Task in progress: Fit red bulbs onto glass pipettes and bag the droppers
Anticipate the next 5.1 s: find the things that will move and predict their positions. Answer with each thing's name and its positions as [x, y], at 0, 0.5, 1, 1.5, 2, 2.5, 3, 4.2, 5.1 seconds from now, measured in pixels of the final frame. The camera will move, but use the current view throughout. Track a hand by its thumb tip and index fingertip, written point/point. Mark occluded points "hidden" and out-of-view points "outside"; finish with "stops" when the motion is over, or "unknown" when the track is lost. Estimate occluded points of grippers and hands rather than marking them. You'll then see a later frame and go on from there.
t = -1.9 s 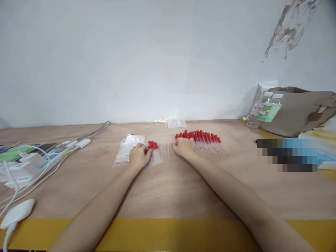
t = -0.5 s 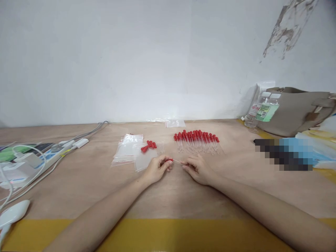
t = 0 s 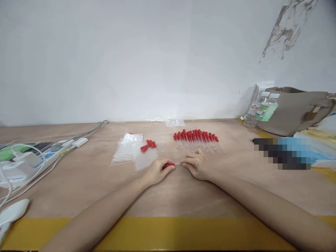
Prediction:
red rubber bulb: [169, 165] [169, 161] [189, 133] hidden hidden hidden hidden hidden hidden
glass pipette: [180, 164] [177, 162] [192, 144] hidden hidden hidden hidden hidden hidden
red rubber bulb: [144, 148] [144, 148] [144, 148] [145, 148] [145, 149] [150, 148] [171, 158] [170, 165] [170, 162]
glass pipette: hidden hidden hidden [164, 149] [163, 150] [181, 152] [180, 158] [180, 164] [178, 163]
left hand: [174, 166]/[175, 167] [172, 164]/[173, 162] [145, 147]/[145, 144] [148, 150]/[148, 147] [148, 148]/[150, 146] [151, 146]/[155, 143] [171, 160]/[174, 157] [174, 165]/[175, 166] [173, 165]/[174, 162]
right hand: [184, 164]/[180, 164] [180, 163]/[180, 168] [190, 136]/[192, 141] [172, 143]/[174, 144] [164, 147]/[167, 146] [185, 153]/[183, 151] [185, 161]/[181, 159] [185, 165]/[182, 165] [180, 164]/[182, 169]

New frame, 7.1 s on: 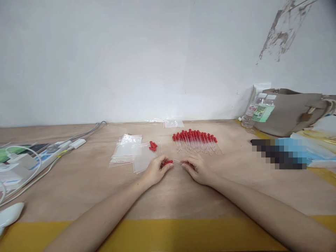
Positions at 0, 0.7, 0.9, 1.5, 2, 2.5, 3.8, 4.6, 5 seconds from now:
red rubber bulb: [168, 162] [169, 167] [169, 168] [169, 163] [182, 133] hidden hidden hidden hidden
glass pipette: [178, 162] [178, 166] [178, 167] [177, 164] [185, 145] hidden hidden hidden hidden
red rubber bulb: hidden hidden hidden hidden hidden [153, 148] [167, 157] [169, 165] [169, 167]
glass pipette: hidden hidden hidden hidden hidden [161, 151] [179, 157] [179, 165] [179, 166]
left hand: [173, 164]/[171, 164] [174, 168]/[173, 170] [173, 169]/[173, 170] [170, 164]/[170, 159] [151, 153]/[154, 150] [151, 152]/[155, 143] [171, 160]/[165, 158] [173, 166]/[174, 166] [174, 168]/[175, 169]
right hand: [185, 165]/[181, 163] [183, 165]/[178, 165] [181, 166]/[179, 167] [179, 163]/[178, 166] [182, 137]/[184, 141] [162, 147]/[167, 148] [186, 160]/[184, 160] [184, 165]/[182, 167] [183, 166]/[183, 169]

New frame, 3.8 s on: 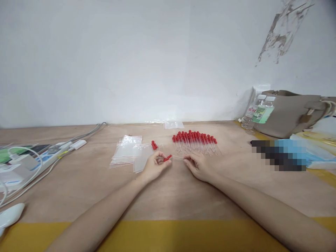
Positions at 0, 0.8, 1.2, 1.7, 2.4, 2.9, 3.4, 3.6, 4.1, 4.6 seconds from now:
red rubber bulb: [167, 158] [170, 166] [169, 168] [169, 166] [180, 138] hidden hidden hidden hidden hidden
glass pipette: [180, 158] [179, 166] [179, 167] [178, 166] [179, 148] hidden hidden hidden hidden hidden
red rubber bulb: hidden hidden hidden hidden hidden [156, 146] [155, 145] [153, 147] [150, 150] [149, 151]
glass pipette: hidden hidden hidden hidden hidden hidden [167, 150] [171, 150] [182, 153] [180, 154]
left hand: [171, 161]/[166, 159] [173, 167]/[174, 167] [174, 169]/[175, 170] [173, 168]/[175, 168] [156, 155]/[152, 144] [155, 158]/[156, 143] [156, 151]/[158, 146] [154, 150]/[155, 149] [152, 152]/[153, 146] [151, 151]/[153, 148]
right hand: [186, 161]/[184, 161] [184, 166]/[182, 168] [183, 167]/[184, 170] [179, 165]/[181, 173] [179, 142]/[182, 146] [173, 143]/[178, 147] [167, 151]/[170, 152] [171, 152]/[173, 152] [188, 156]/[186, 154] [187, 157]/[185, 158]

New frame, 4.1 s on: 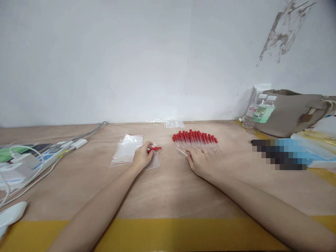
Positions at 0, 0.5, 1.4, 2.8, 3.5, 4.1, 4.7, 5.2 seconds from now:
red rubber bulb: [150, 149] [150, 150] [167, 162] [173, 139] stops
glass pipette: [182, 152] [181, 154] [178, 162] [175, 148] hidden hidden [175, 148] [175, 148]
red rubber bulb: hidden hidden [156, 153] [154, 153] [154, 151] [160, 154] [166, 157] [170, 164]
glass pipette: hidden hidden hidden hidden [162, 151] [177, 150] [177, 160] [178, 164]
left hand: [152, 151]/[153, 145] [152, 150]/[153, 147] [172, 164]/[171, 165] [156, 153]/[155, 152] [154, 153]/[155, 152] [162, 155]/[160, 154] [171, 159]/[169, 155] [172, 166]/[174, 166]
right hand: [188, 156]/[187, 154] [187, 157]/[185, 158] [184, 162]/[182, 164] [176, 143]/[177, 147] [164, 147]/[167, 148] [181, 153]/[178, 150] [183, 164]/[178, 161] [186, 164]/[180, 165]

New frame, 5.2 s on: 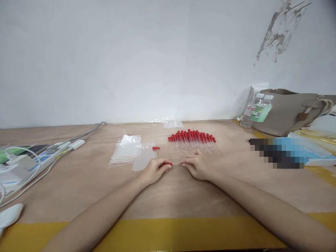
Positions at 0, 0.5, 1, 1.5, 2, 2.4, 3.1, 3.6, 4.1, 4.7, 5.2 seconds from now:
red rubber bulb: [168, 164] [168, 167] [168, 155] [173, 139] hidden hidden hidden hidden hidden hidden hidden
glass pipette: [177, 164] [177, 166] [176, 159] [174, 148] hidden hidden hidden hidden hidden hidden hidden
red rubber bulb: [156, 148] [156, 148] [156, 149] [157, 149] [154, 151] [154, 150] [169, 157] [169, 160] [170, 166] [169, 162] [181, 135]
glass pipette: hidden hidden hidden hidden [159, 152] [164, 147] [179, 158] [178, 162] [179, 165] [177, 163] [182, 146]
left hand: [171, 166]/[172, 166] [173, 168]/[174, 169] [163, 157]/[164, 149] [157, 155]/[159, 148] [154, 152]/[155, 152] [154, 151]/[154, 151] [171, 160]/[173, 158] [171, 160]/[172, 161] [174, 167]/[175, 169] [173, 165]/[173, 164] [158, 158]/[155, 153]
right hand: [184, 164]/[178, 165] [181, 165]/[179, 170] [177, 158]/[180, 166] [171, 141]/[175, 145] [160, 146]/[164, 149] [166, 149]/[169, 149] [185, 162]/[181, 160] [183, 165]/[179, 164] [185, 164]/[181, 165] [181, 163]/[180, 167] [181, 138]/[178, 138]

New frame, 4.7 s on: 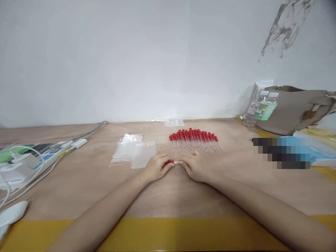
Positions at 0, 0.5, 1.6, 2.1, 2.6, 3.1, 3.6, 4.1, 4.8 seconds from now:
red rubber bulb: [170, 162] [182, 134] hidden hidden hidden hidden hidden hidden hidden
glass pipette: [178, 162] [183, 145] hidden hidden hidden hidden hidden hidden hidden
clear zip bag: [144, 155] [145, 154] [157, 163] [184, 177] [185, 179] [185, 175] [184, 168] [186, 165] [187, 165]
left hand: [174, 164]/[174, 163] [159, 157]/[156, 152] [149, 152]/[146, 147] [138, 145]/[135, 139] [175, 177]/[175, 178] [178, 177]/[184, 177] [180, 166]/[181, 173] [178, 169]/[177, 174] [177, 134]/[174, 134]
right hand: [182, 162]/[181, 166] [182, 137]/[179, 137] [159, 171]/[165, 160] [194, 174]/[187, 172] [194, 188]/[184, 166] [192, 183]/[185, 164] [192, 178]/[186, 158] [194, 174]/[189, 154] [195, 173]/[189, 156]

